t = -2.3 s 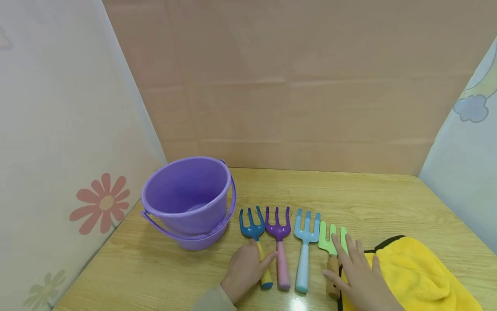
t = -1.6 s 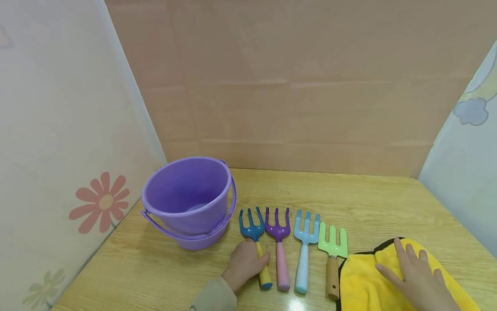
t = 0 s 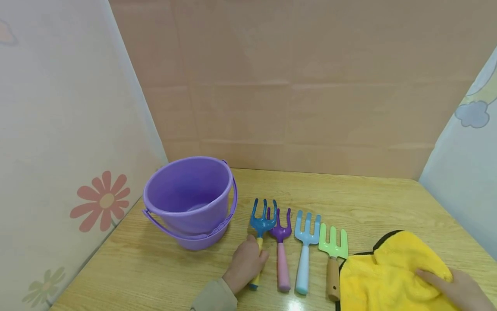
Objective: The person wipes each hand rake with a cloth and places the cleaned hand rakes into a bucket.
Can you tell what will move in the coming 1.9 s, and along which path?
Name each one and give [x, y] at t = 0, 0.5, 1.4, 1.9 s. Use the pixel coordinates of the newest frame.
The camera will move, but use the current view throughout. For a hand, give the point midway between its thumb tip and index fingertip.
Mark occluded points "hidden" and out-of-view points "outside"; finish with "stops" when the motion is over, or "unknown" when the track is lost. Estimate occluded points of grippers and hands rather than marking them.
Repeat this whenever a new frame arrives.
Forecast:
dark blue hand rake with yellow handle: [261, 232] [272, 230] [281, 229] [281, 230]
yellow cloth with black trim: [398, 275] [399, 265] [402, 234] hidden
left hand: [261, 249] [269, 249] [283, 248] [284, 244]

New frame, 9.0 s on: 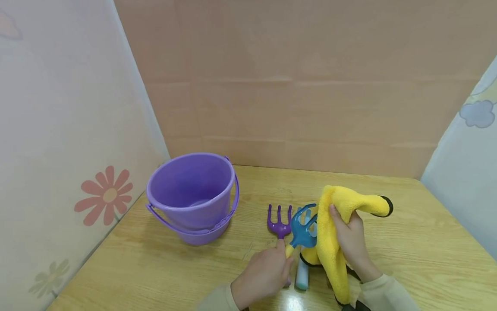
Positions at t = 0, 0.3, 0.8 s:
yellow cloth with black trim: [330, 228] [343, 222] [347, 214]
right hand: [338, 208] [354, 202] [349, 204]

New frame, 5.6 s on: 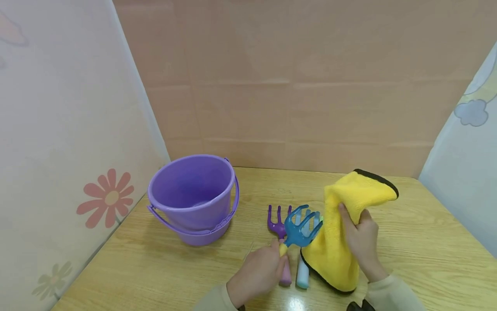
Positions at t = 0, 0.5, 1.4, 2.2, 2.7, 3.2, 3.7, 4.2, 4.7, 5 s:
yellow cloth with black trim: [338, 226] [319, 230] [313, 226] [311, 232] [313, 240] [315, 244] [318, 243] [325, 238] [335, 232] [333, 236]
right hand: [350, 211] [321, 236] [300, 236] [312, 223] [320, 221] [321, 222] [324, 222] [333, 212] [351, 204] [344, 207]

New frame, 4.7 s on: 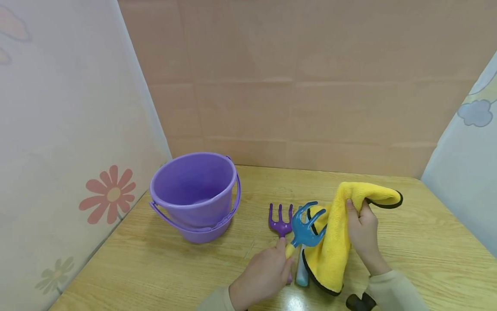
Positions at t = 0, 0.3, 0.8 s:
yellow cloth with black trim: [337, 232] [335, 235] [329, 240]
right hand: [353, 203] [346, 207] [338, 211]

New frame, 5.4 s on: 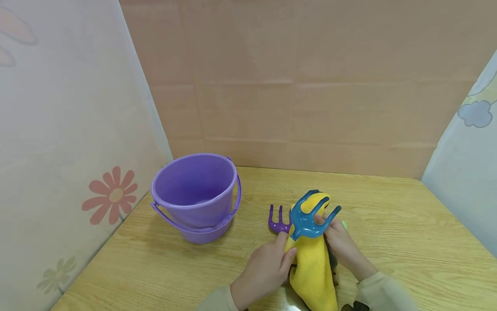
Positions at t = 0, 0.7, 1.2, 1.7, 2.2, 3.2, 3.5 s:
yellow cloth with black trim: [313, 254] [312, 255] [314, 253] [316, 251] [320, 252] [322, 249] [316, 251]
right hand: [317, 221] [315, 223] [328, 216] [336, 216] [335, 210] [342, 206] [331, 213]

